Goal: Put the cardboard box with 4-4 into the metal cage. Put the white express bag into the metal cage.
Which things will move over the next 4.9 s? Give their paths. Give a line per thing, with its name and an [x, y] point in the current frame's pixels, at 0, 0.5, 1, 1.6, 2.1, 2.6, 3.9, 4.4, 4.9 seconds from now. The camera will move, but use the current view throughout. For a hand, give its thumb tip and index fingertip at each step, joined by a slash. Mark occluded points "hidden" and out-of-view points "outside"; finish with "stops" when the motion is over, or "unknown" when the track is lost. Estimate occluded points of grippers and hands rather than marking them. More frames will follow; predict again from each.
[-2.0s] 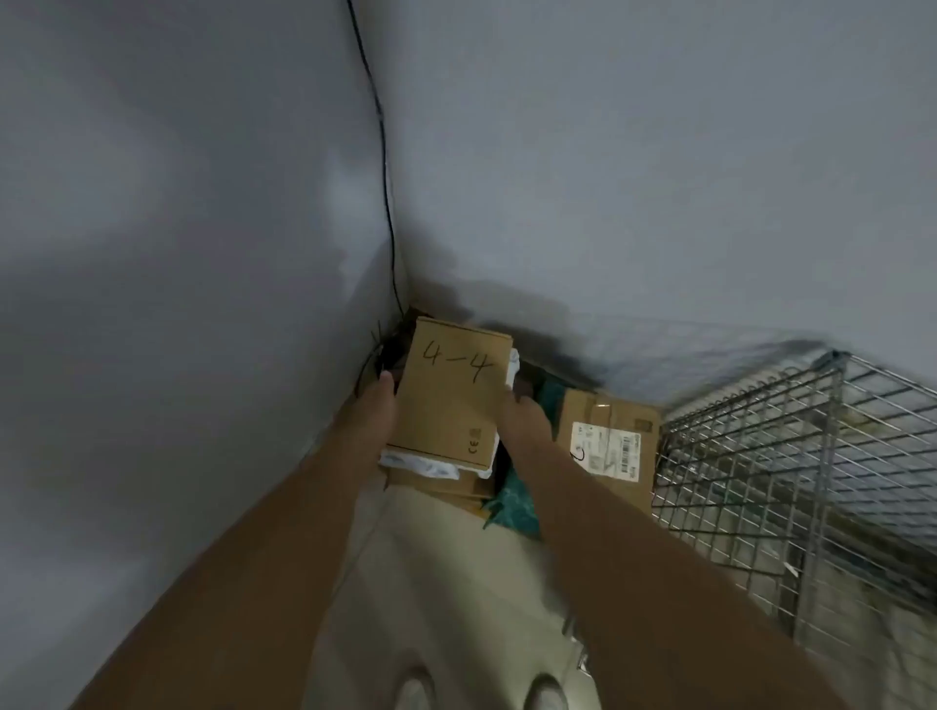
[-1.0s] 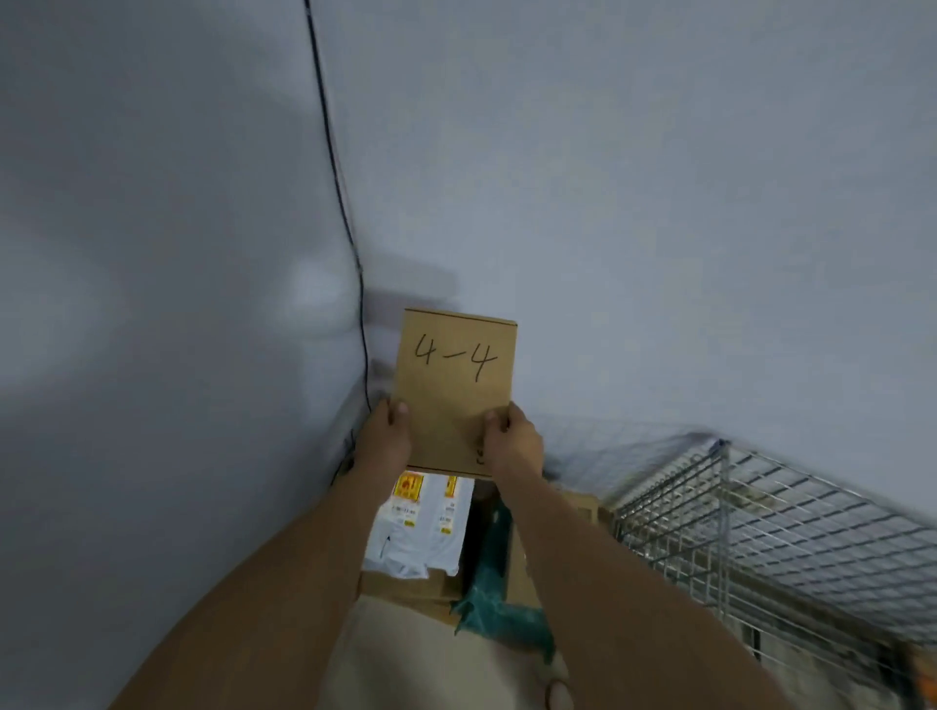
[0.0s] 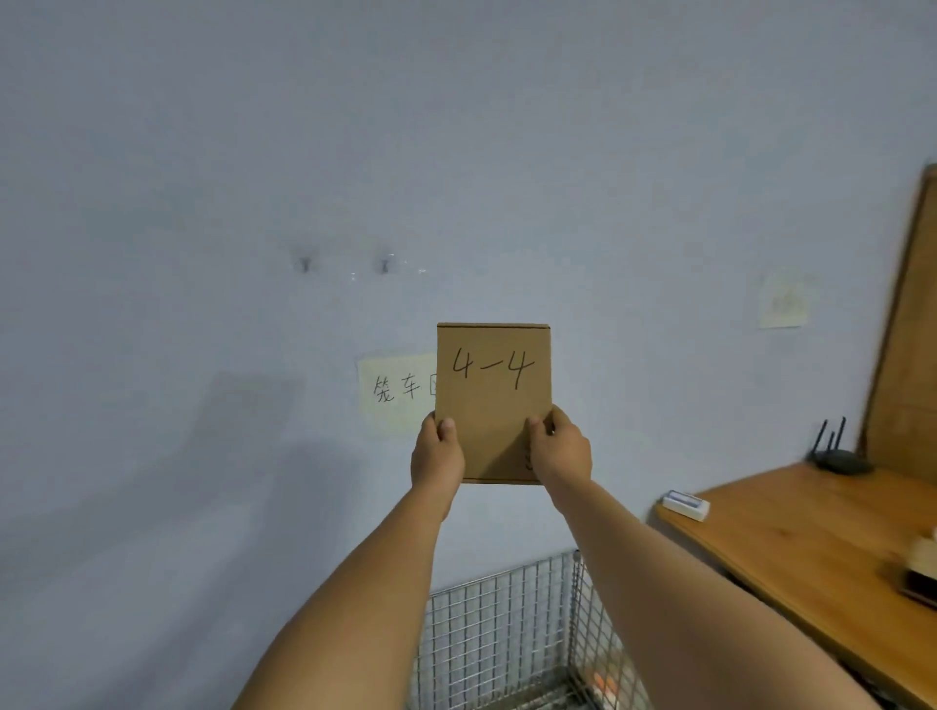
flat cardboard box marked 4-4: [495, 403] [600, 410] [521, 451] [500, 641] outside outside stops
left hand: [443, 418]/[437, 414] [560, 423]/[548, 421] [493, 465]/[484, 465] [482, 656]/[482, 663] outside outside [470, 582]/[451, 584] [436, 424]/[410, 417] [219, 423]/[158, 419]
right hand: [538, 416]/[534, 419] [645, 420]/[639, 422] [557, 453]/[551, 455] [526, 642]/[527, 645] outside outside [476, 578]/[477, 571] [461, 415]/[461, 402] [263, 400]/[254, 376]

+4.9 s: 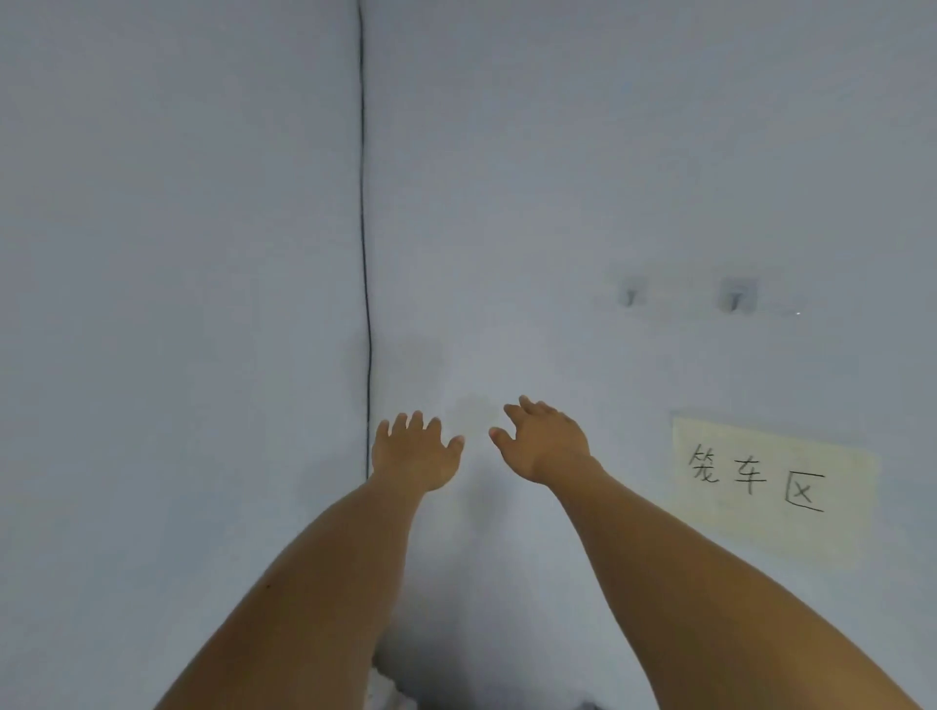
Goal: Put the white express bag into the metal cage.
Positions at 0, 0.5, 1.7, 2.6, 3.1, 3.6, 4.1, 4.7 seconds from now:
narrow white express bag: hidden hidden hidden outside [353, 708] [431, 525] [580, 438] hidden
left hand: [450, 431]/[426, 413] [115, 405]/[96, 393] [399, 414]/[399, 408] outside [346, 690]/[346, 700] [417, 513]/[426, 520] [555, 408]/[580, 418] unknown
right hand: [486, 424]/[501, 399] [185, 397]/[214, 371] [413, 412]/[438, 407] outside outside [432, 534]/[430, 543] [584, 464]/[571, 481] unknown

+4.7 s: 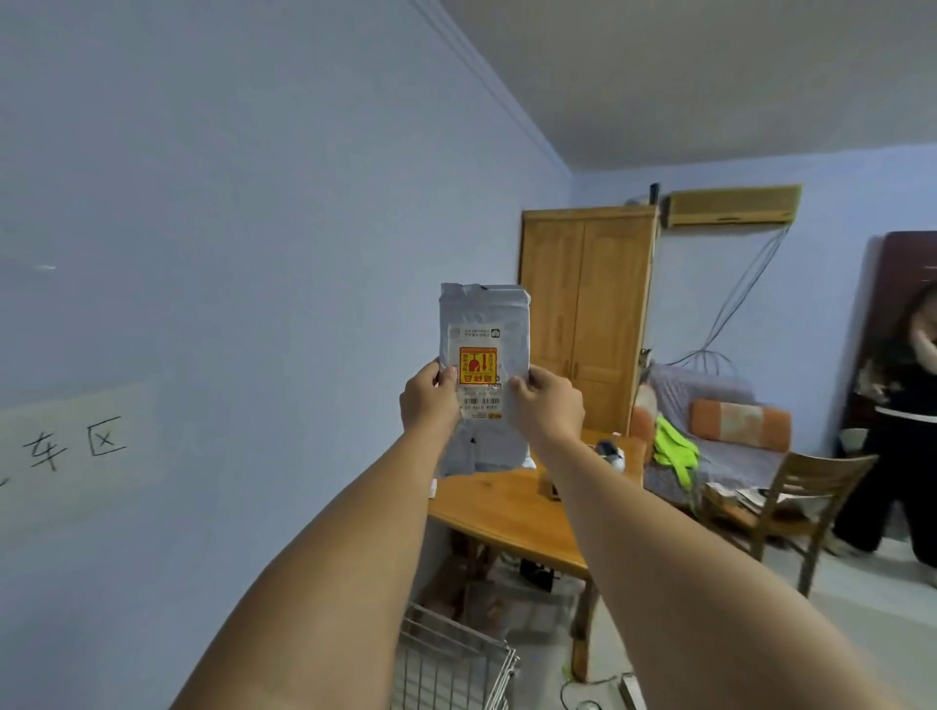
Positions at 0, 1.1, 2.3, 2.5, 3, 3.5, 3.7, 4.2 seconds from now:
narrow white express bag: [482, 378] [379, 419] outside outside outside outside outside outside
left hand: [442, 364]/[452, 370] [319, 436]/[323, 437] outside outside outside outside outside outside
right hand: [517, 378]/[508, 394] [367, 428]/[367, 438] outside outside outside outside outside outside

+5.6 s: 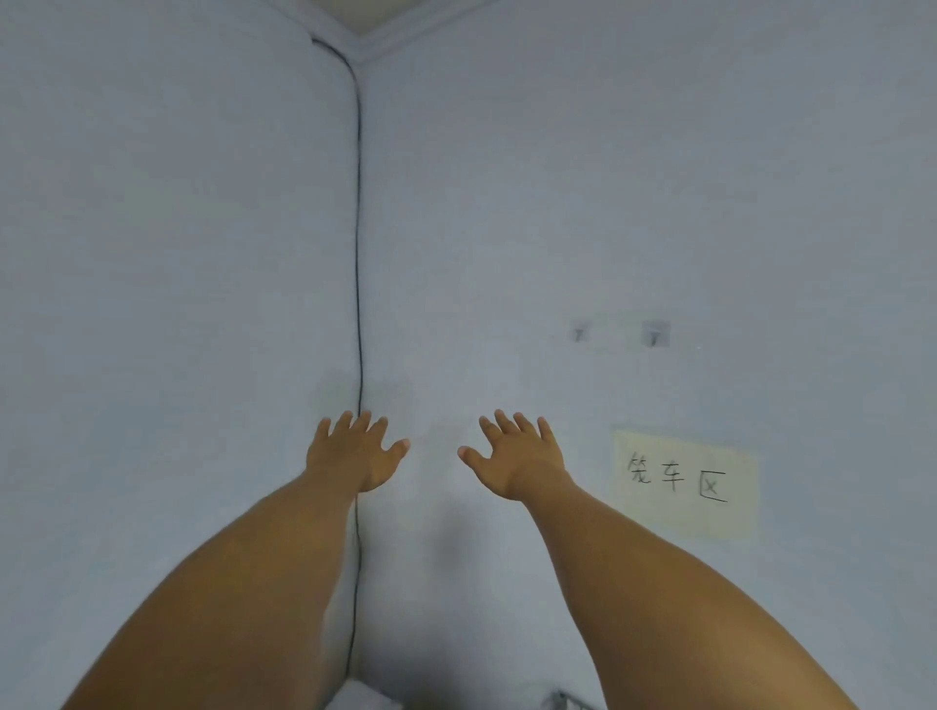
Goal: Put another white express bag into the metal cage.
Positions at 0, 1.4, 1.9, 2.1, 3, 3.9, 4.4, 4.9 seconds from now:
wide white express bag: hidden hidden hidden [283, 585] outside [357, 613] [374, 472] [460, 456]
left hand: [409, 437]/[385, 411] [326, 386]/[325, 372] [368, 419]/[375, 407] [368, 460]/[374, 454] [327, 705]/outside [349, 619]/[349, 618] [400, 496]/[403, 490] [497, 469]/[520, 450]
right hand: [467, 444]/[488, 413] [355, 393]/[380, 380] [381, 423]/[407, 413] [377, 468]/[402, 464] outside [381, 632]/[391, 642] [433, 506]/[454, 517] [534, 502]/[553, 513]

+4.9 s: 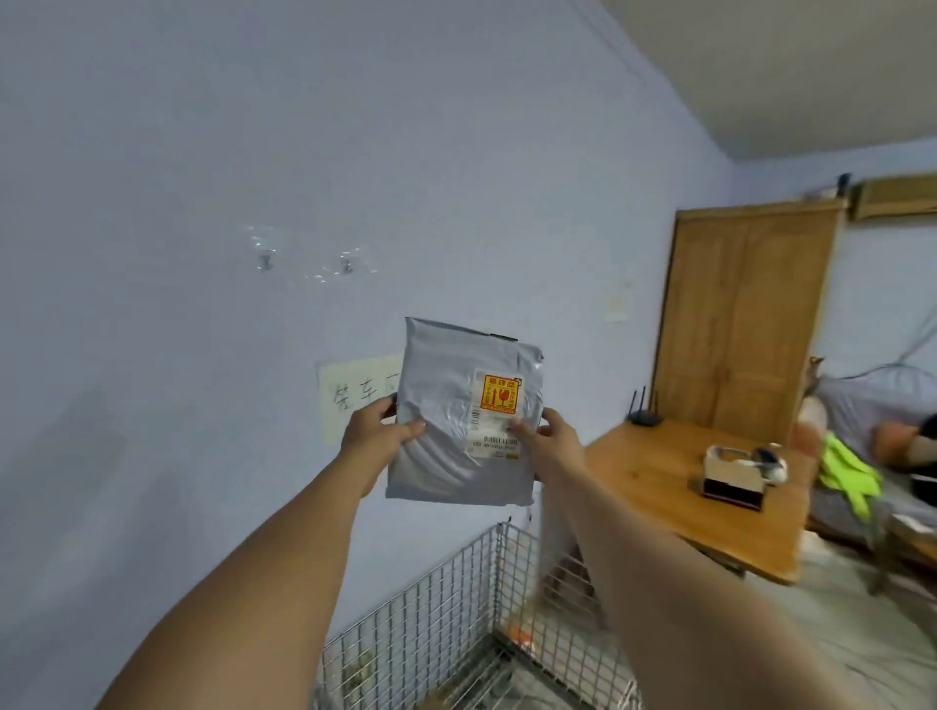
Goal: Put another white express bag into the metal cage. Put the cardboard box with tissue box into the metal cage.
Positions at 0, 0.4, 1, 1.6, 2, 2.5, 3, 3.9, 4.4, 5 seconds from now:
wide white express bag: [466, 413] [710, 362] [775, 356] [589, 353] [499, 401] [476, 572] [453, 702] outside outside outside
left hand: [429, 422]/[410, 398] [666, 368]/[642, 346] [736, 358]/[715, 343] [556, 367]/[541, 353] [472, 426]/[456, 415] [465, 600]/[452, 594] outside outside outside [437, 488]/[411, 484]
right hand: [512, 419]/[523, 419] [757, 366]/[768, 365] [810, 353]/[821, 356] [598, 354]/[600, 355] [504, 401]/[499, 402] [493, 560]/[490, 561] [470, 686]/[471, 687] outside [461, 709]/[460, 702] [448, 484]/[440, 475]

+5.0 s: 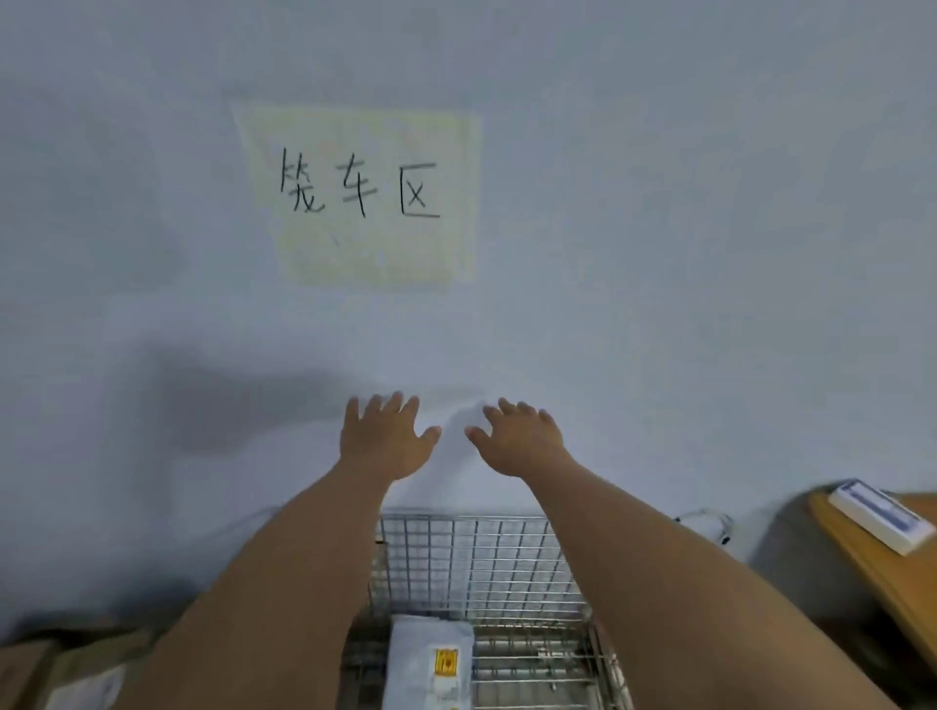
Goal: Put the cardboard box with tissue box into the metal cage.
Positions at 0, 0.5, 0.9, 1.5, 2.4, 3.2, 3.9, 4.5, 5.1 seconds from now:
cardboard tissue box with printed characters: [21, 670] [21, 670] [21, 670] [21, 670] [21, 670] [21, 670] [21, 670] outside outside
left hand: [439, 414]/[415, 383] [227, 35]/outside unknown
right hand: [472, 416]/[489, 394] [329, 40]/[384, 23] unknown

